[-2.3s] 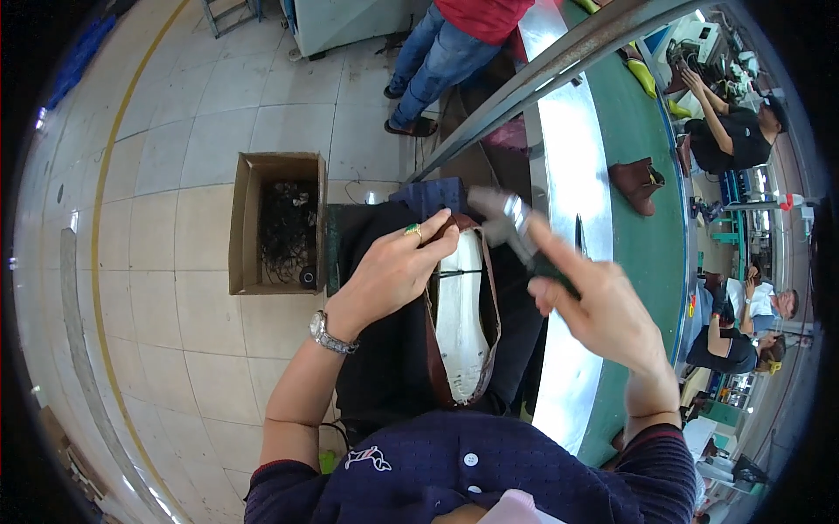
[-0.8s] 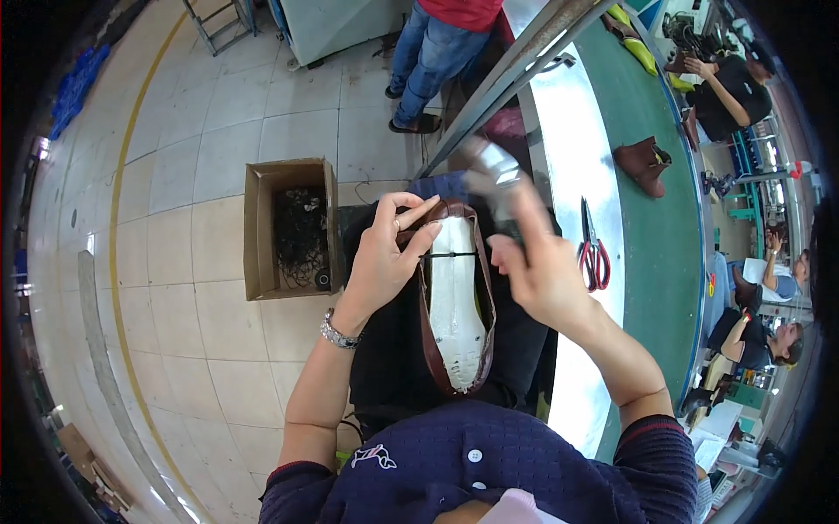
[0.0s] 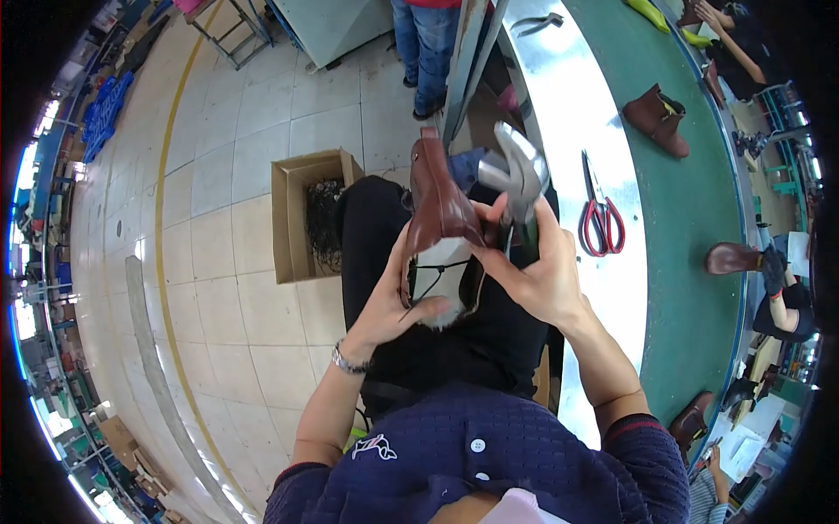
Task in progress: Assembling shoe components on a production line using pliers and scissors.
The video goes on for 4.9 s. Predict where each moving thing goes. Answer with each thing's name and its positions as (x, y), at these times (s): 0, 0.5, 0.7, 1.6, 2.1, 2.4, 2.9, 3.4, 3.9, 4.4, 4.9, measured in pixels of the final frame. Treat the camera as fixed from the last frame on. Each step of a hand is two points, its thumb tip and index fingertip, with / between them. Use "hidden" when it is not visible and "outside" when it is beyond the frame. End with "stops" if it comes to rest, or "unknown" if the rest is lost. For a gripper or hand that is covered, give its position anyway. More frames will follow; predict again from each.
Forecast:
brown leather boot with white insole: (442, 233) (447, 286) (447, 286) (457, 307) (449, 297) (451, 296) (453, 312) (451, 293) (455, 306) (452, 291) (468, 287)
green-handled lasting pliers: (519, 190) (504, 319) (535, 305) (495, 340) (485, 329) (494, 332) (486, 338) (489, 331) (494, 339) (487, 329) (589, 305)
left hand: (451, 306)/(416, 220) (452, 259)/(451, 230) (464, 248)/(457, 238) (465, 272)/(462, 277) (450, 251)/(453, 264) (451, 251)/(456, 264) (452, 271)/(453, 276) (454, 245)/(455, 261) (459, 263)/(460, 271) (455, 242)/(453, 260) (468, 273)/(468, 234)
right hand: (477, 250)/(501, 206) (474, 355)/(494, 322) (540, 320)/(514, 310) (483, 352)/(521, 378) (471, 340)/(507, 357) (481, 324)/(509, 365) (467, 345)/(509, 376) (474, 318)/(499, 366) (477, 335)/(519, 369) (473, 328)/(500, 364) (594, 314)/(603, 294)

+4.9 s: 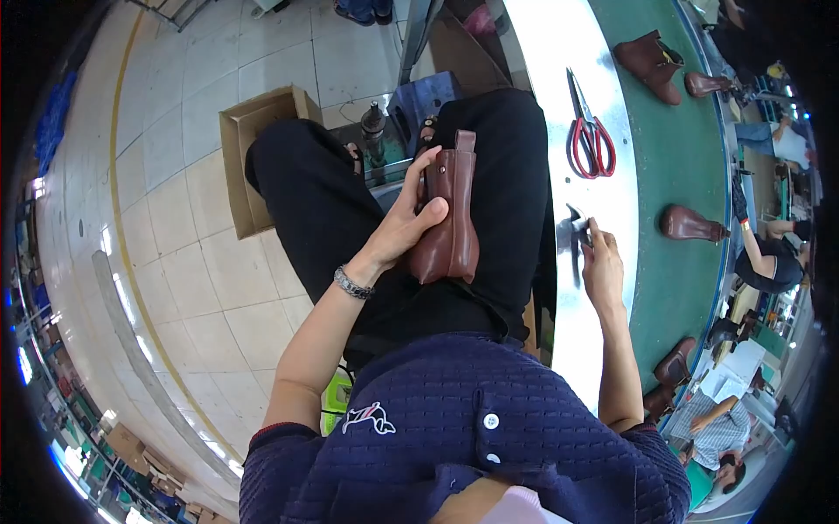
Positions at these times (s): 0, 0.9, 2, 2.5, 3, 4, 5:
brown leather boot with white insole: (447, 216) (482, 222) (422, 233) (434, 261) (420, 221) (393, 219) (420, 237)
left hand: (448, 199)/(442, 156) (506, 228)/(445, 157) (434, 283)/(403, 222) (447, 281)/(411, 243) (419, 275)/(371, 200) (389, 173)/(407, 184) (412, 194)/(421, 201)
right hand: (584, 243)/(591, 222) (498, 243)/(518, 236) (415, 217)/(392, 178) (388, 226)/(397, 222) (439, 223)/(427, 165) (382, 239)/(401, 170) (424, 257)/(415, 182)

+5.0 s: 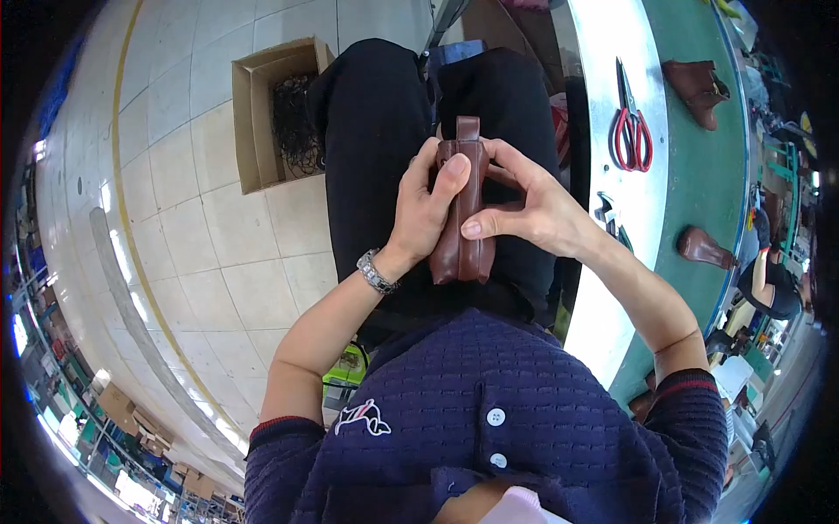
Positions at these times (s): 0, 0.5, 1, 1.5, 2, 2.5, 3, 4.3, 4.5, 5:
brown leather boot with white insole: (463, 207) (464, 183) (472, 203) (464, 205) (467, 189) (469, 183) (455, 122) (454, 146) (449, 150) (433, 128)
black cord: hidden hidden hidden hidden hidden hidden (469, 155) (421, 58) (407, 64) (415, 59)
left hand: (461, 159)/(464, 167) (462, 126)/(467, 143) (481, 162)/(480, 153) (475, 171)/(459, 162) (477, 152)/(464, 147) (472, 140)/(469, 139) (416, 20)/(440, 52) (388, 16)/(402, 21) (398, 18)/(411, 22) (367, 20)/(381, 19)
right hand: (469, 229)/(462, 146) (510, 158)/(499, 124) (498, 219)/(494, 128) (467, 233)/(468, 145) (481, 216)/(479, 126) (488, 267)/(498, 159) (460, 185)/(500, 69) (430, 54)/(429, 19) (428, 75)/(419, 42) (692, 75)/(717, 87)

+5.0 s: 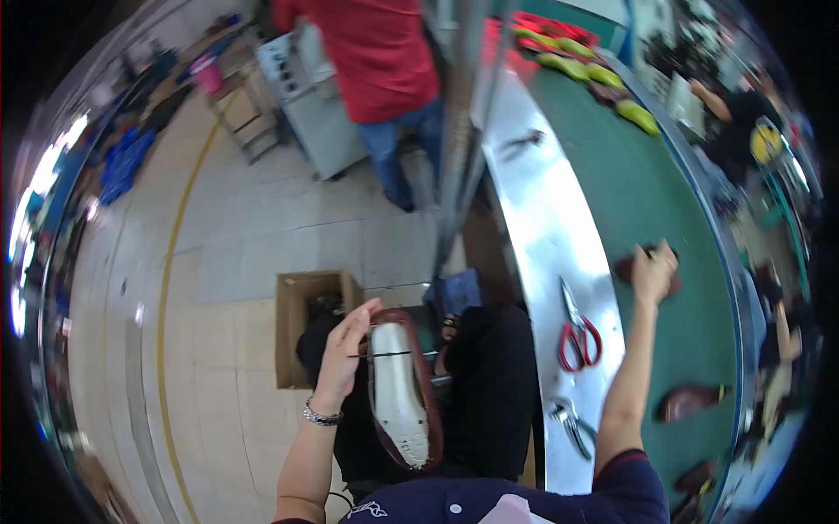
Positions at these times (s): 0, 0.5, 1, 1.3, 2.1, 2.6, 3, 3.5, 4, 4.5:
red-handled scissors: (577, 329) (577, 329) (577, 329) (578, 331) (443, 430) (560, 374) (582, 367) (570, 361) (537, 369) (558, 345)
brown ankle boot on yellow-green last: (648, 272) (619, 253) (594, 238) stops
black cord: (385, 354) (388, 361) (388, 361) (388, 361) (389, 361) (396, 357) (346, 424) (266, 323) hidden hidden
left hand: (364, 313)/(377, 302) (351, 370)/(349, 349) (363, 389)/(353, 361) (397, 369)/(385, 346) (391, 360)/(388, 360) (387, 354)/(385, 349) (332, 412)/(324, 404) (262, 321)/(261, 314) (482, 422)/(450, 358) (520, 347)/(528, 329)
right hand: (639, 248)/(664, 241) (628, 228)/(635, 226) (589, 295)/(606, 285) (581, 350)/(594, 343) (447, 430)/(446, 460) (561, 393)/(577, 377) (568, 384)/(598, 369) (567, 372)/(563, 369) (590, 394)/(504, 364) (608, 362)/(574, 346)

